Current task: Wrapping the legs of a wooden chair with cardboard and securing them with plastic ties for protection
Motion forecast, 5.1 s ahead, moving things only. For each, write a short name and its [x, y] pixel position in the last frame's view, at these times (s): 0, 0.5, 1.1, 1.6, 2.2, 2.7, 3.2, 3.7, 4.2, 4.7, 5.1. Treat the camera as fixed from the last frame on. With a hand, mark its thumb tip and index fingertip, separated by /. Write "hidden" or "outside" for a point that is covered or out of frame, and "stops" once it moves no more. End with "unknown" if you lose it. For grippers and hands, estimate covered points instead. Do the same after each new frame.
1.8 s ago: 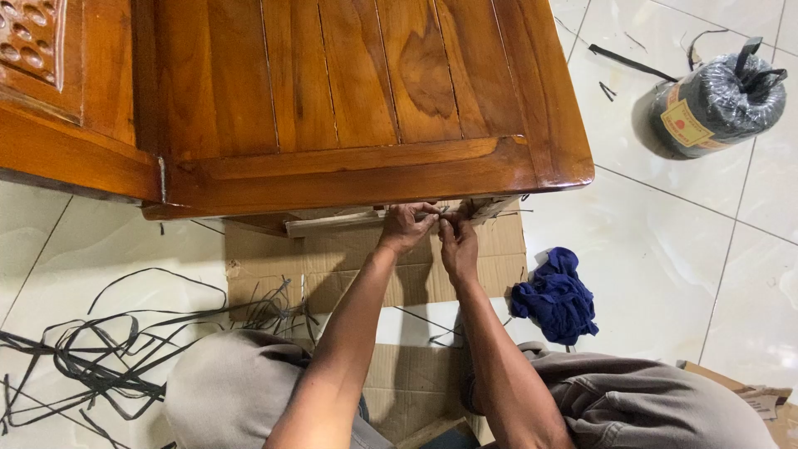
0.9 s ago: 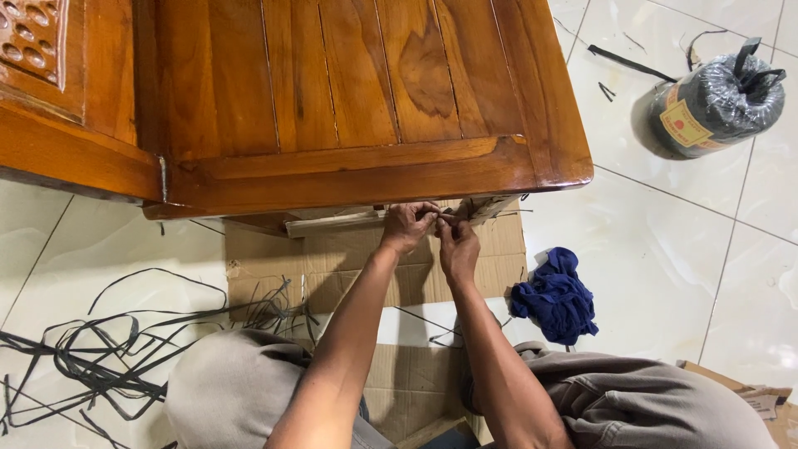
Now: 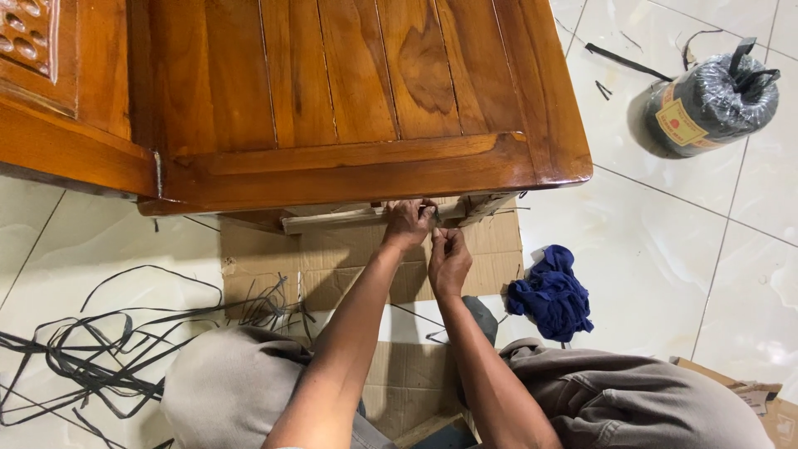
black plastic tie: hidden hidden hidden hidden [283, 313] [284, 306] [294, 276] [319, 282] [333, 275] [332, 286] [321, 291]
black plastic tie: hidden hidden hidden hidden hidden hidden hidden hidden hidden [372, 258] [370, 278]
left hand: [431, 209]/[433, 207] [418, 207]/[427, 199] [372, 255]/[381, 243] [293, 309]/[292, 301] [279, 332]/[277, 331] [277, 312]/[267, 299] [300, 282]/[292, 273] [311, 275]/[303, 269] [333, 278]/[329, 275] [316, 271]/[318, 268] [304, 270]/[309, 272]
right hand: [439, 230]/[437, 237] [411, 248]/[413, 254] [399, 284]/[404, 282] [362, 304]/[366, 295] [361, 305]/[363, 298] [356, 305]/[357, 296] [322, 281]/[323, 284] [344, 287]/[348, 290] [347, 273]/[350, 268] [372, 252]/[375, 253] [374, 279]/[376, 282]

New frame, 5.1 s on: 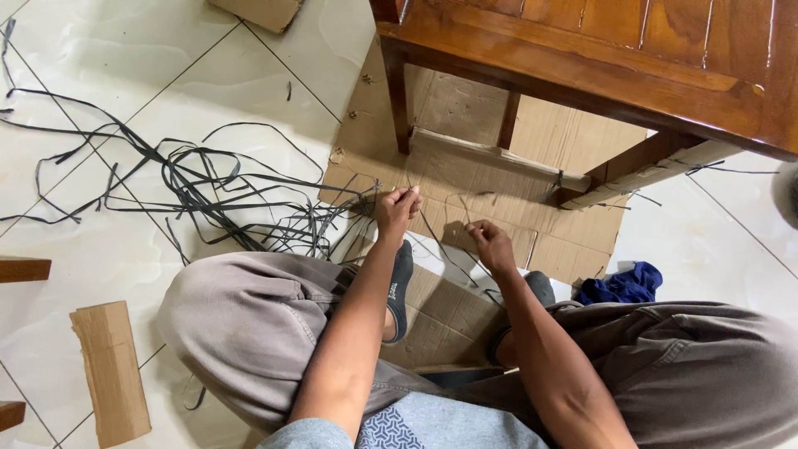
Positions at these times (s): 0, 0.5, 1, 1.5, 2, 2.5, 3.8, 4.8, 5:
black plastic tie: [421, 215] [437, 211] [463, 206] [510, 219] [502, 203] [489, 209] [506, 170] [501, 180] [500, 180]
black plastic tie: [469, 220] [467, 267] stops
left hand: [415, 190]/[417, 194] [429, 194]/[429, 196] [452, 191]/[452, 190] [494, 174]/[496, 167] [503, 172]/[497, 179] [509, 170]/[496, 178] [512, 165]/[506, 167] [505, 167]/[497, 155] [506, 166]/[497, 154]
right hand: [465, 226]/[465, 230] [462, 221]/[463, 219] [473, 216]/[474, 224] [509, 228]/[508, 237] [510, 192]/[509, 195] [500, 193]/[509, 192] [517, 162]/[514, 177] [490, 213]/[506, 197] [500, 199]/[506, 193]

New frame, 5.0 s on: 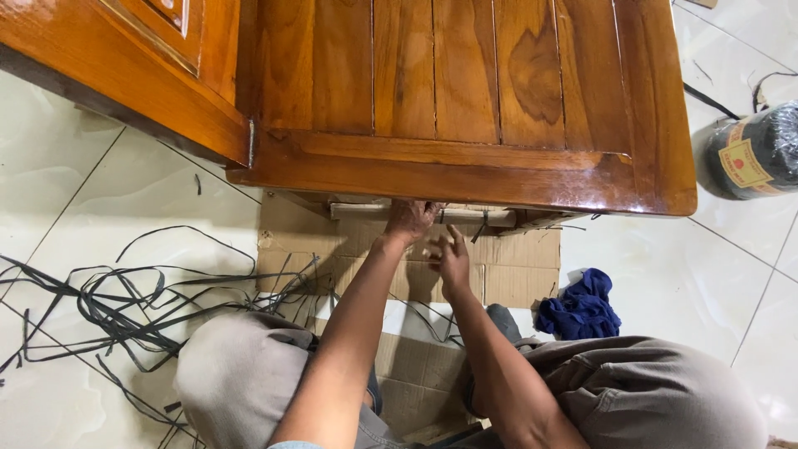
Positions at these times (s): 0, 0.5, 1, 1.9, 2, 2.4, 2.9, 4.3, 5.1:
left hand: [442, 200]/[432, 186] [449, 203]/[433, 211] [435, 200]/[431, 205] [441, 207]/[437, 203] [445, 211]/[443, 209] [447, 221]/[446, 217] [447, 224]/[446, 219] [452, 219]/[447, 219] [446, 216]/[439, 214]
right hand: [444, 236]/[450, 225] [441, 226]/[450, 222] [434, 237]/[433, 242] [442, 238]/[442, 242] [445, 236]/[446, 238] [446, 230]/[445, 231] [458, 228]/[457, 226] [451, 230]/[446, 228] [452, 223]/[449, 224]

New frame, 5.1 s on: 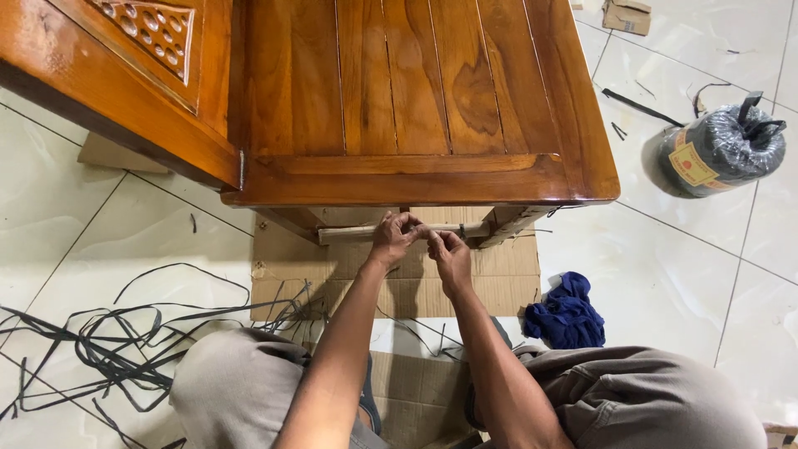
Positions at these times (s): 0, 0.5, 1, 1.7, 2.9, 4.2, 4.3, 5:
left hand: [428, 227]/[421, 227] [416, 217]/[415, 223] [412, 215]/[415, 227] [418, 214]/[417, 221] [424, 217]/[419, 224] stops
right hand: [433, 233]/[430, 235] [432, 246]/[432, 250] [428, 249]/[430, 255] [428, 250]/[432, 258] [431, 239]/[431, 248] [434, 233]/[433, 228] [433, 231]/[433, 226] [426, 228]/[427, 228]

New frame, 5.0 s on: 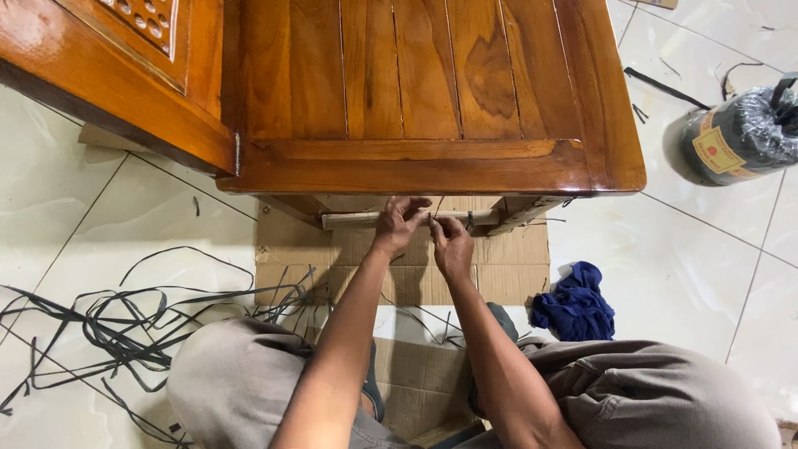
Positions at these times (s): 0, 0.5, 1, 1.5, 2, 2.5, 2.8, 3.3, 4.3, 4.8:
left hand: [428, 214]/[429, 205] [427, 224]/[425, 221] [425, 225]/[426, 222] [425, 225]/[427, 222] [427, 222]/[428, 219] [430, 221]/[428, 220] [430, 222]/[428, 220] [427, 219]/[426, 218] [429, 214]/[423, 214] [428, 210]/[423, 210]
right hand: [431, 221]/[432, 221] [435, 223]/[433, 222] [435, 223]/[442, 219] [431, 225]/[429, 224] [431, 227]/[430, 224] [435, 225]/[432, 222] [434, 227]/[431, 222] [434, 227]/[431, 222] [432, 234]/[436, 235] [429, 237]/[431, 239]

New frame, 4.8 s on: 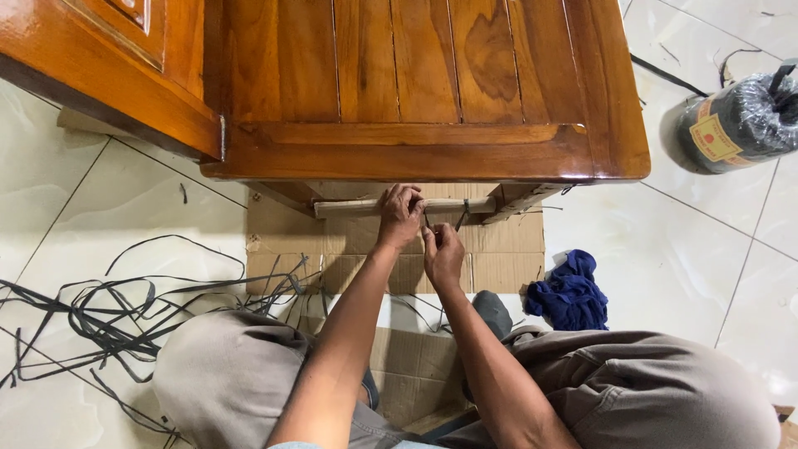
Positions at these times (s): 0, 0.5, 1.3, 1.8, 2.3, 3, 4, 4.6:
black plastic tie: [415, 312] [405, 284] [371, 278] [381, 282] [389, 281] [387, 270] [389, 221] [376, 221]
left hand: [426, 203]/[422, 203] [412, 203]/[414, 199] [375, 276]/[374, 283] [390, 267]/[387, 261] [396, 261]/[394, 257] [395, 246]/[395, 241] [383, 210]/[384, 194] [392, 194]/[378, 193]
right hand: [426, 230]/[429, 232] [404, 278]/[400, 272] [397, 297]/[385, 285] [392, 285]/[393, 278] [391, 276]/[395, 276] [394, 263]/[398, 257] [399, 224]/[401, 224] [392, 217]/[389, 213]

